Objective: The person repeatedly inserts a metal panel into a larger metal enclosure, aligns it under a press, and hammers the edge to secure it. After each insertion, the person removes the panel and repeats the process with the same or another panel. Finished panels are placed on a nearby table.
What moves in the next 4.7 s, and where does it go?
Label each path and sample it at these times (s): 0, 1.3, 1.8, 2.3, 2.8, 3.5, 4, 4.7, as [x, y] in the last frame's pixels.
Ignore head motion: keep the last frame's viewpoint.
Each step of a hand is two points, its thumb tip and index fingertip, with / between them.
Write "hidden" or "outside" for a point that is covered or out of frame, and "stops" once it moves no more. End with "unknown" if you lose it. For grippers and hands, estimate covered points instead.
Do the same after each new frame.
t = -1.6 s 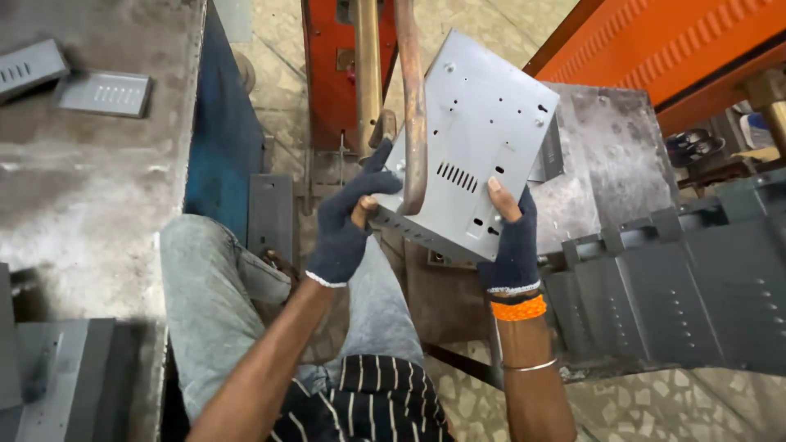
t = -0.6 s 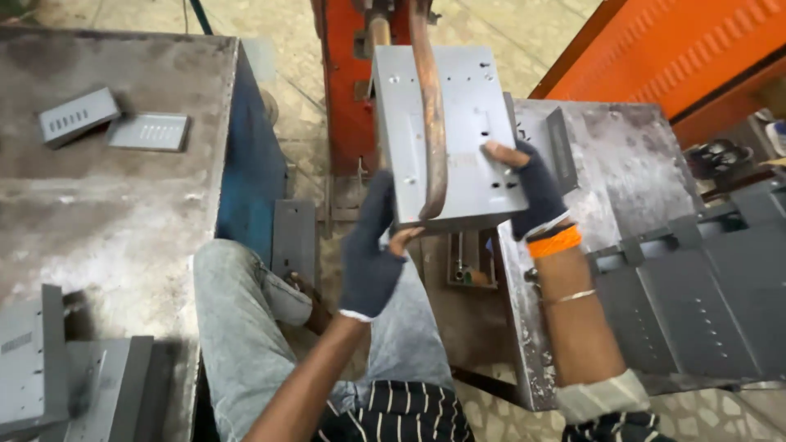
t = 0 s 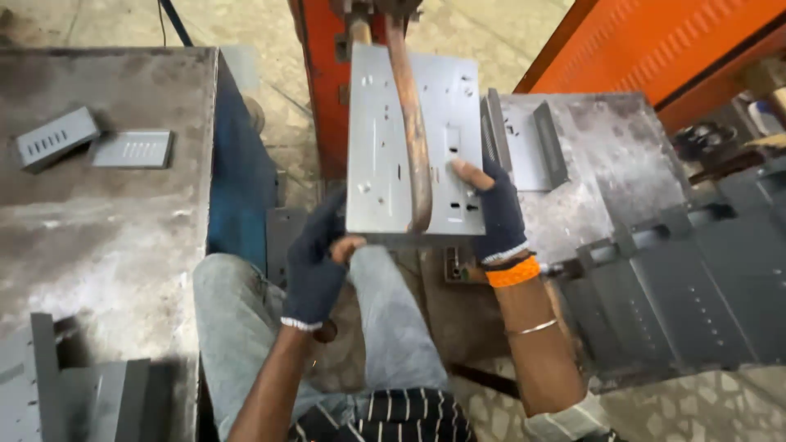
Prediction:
gray metal enclosure: [414, 145] [425, 198] [419, 205] [410, 198] [391, 189] [397, 179] [426, 197] [485, 199]
ball-peen hammer with wooden handle: [559, 295] [559, 295] [503, 314] [517, 315] [453, 307] [447, 338] [567, 293] [564, 300]
left hand: [345, 236]/[337, 193] [399, 259]/[386, 236] [393, 251]/[377, 238] [389, 250]/[376, 242] [373, 246]/[361, 247] [352, 245]/[349, 251] [343, 209]/[341, 202] [407, 226]/[385, 148]
right hand: [452, 163]/[439, 149] [506, 239]/[531, 223] [492, 310]/[496, 294] [494, 315]/[493, 289] [469, 285]/[446, 287] [458, 292]/[441, 302] [559, 250]/[566, 237] [464, 179]/[474, 197]

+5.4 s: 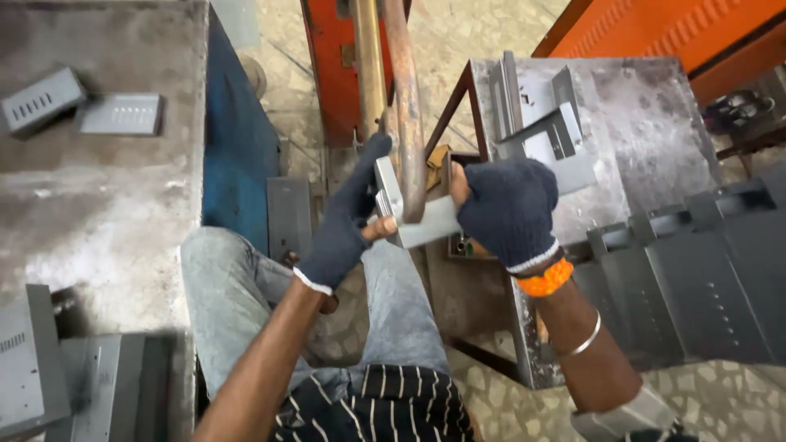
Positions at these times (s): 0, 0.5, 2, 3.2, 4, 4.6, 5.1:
gray metal enclosure: [479, 190] [473, 155] [300, 155] [312, 160] [326, 137] [335, 150] [487, 335]
left hand: [396, 226]/[378, 141] [400, 186]/[382, 115] [380, 181]/[367, 174] [372, 149]/[354, 159] [389, 119]/[366, 129] [394, 141]/[364, 151] [617, 382]/[599, 374]
right hand: [448, 167]/[469, 197] [449, 141]/[465, 162] [400, 219]/[421, 163] [412, 217]/[428, 152] [468, 154]/[438, 121] [483, 171]/[453, 145] [606, 241]/[565, 254]

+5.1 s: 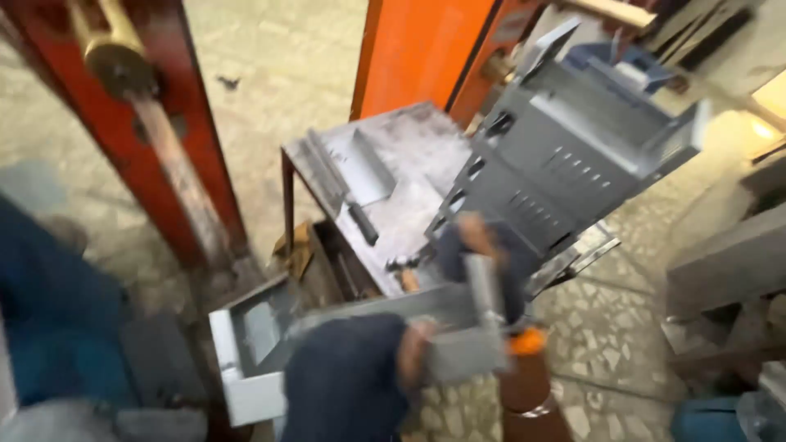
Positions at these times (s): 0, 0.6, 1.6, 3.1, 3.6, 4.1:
gray metal enclosure: [356, 344] [688, 72] hidden hidden hidden hidden
gray metal enclosure: hidden hidden outside hidden [21, 285] outside
small louvered metal panel: outside outside outside outside [38, 310] [41, 323]
left hand: [428, 330]/[423, 332] [386, 335]/[394, 309] outside outside outside [73, 329]/[40, 320]
right hand: [432, 232]/[412, 254] [458, 223]/[453, 226] outside unknown

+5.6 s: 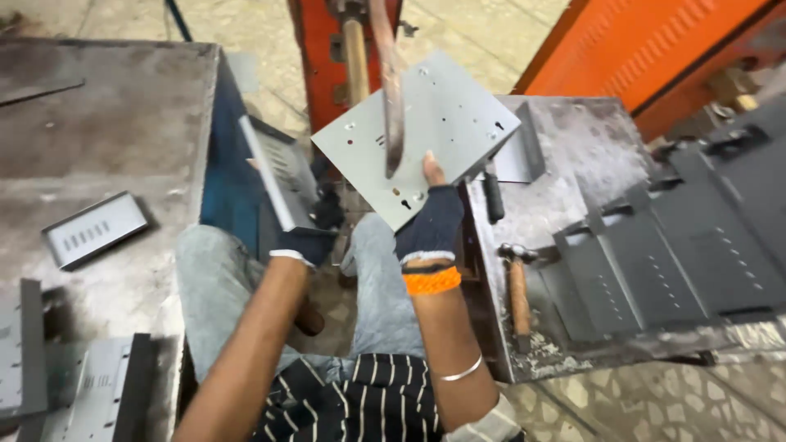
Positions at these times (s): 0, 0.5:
gray metal enclosure: [415, 138] [408, 161]
small louvered metal panel: [278, 174] [321, 196]
right hand: [430, 162]/[427, 143] [397, 207]/[408, 189]

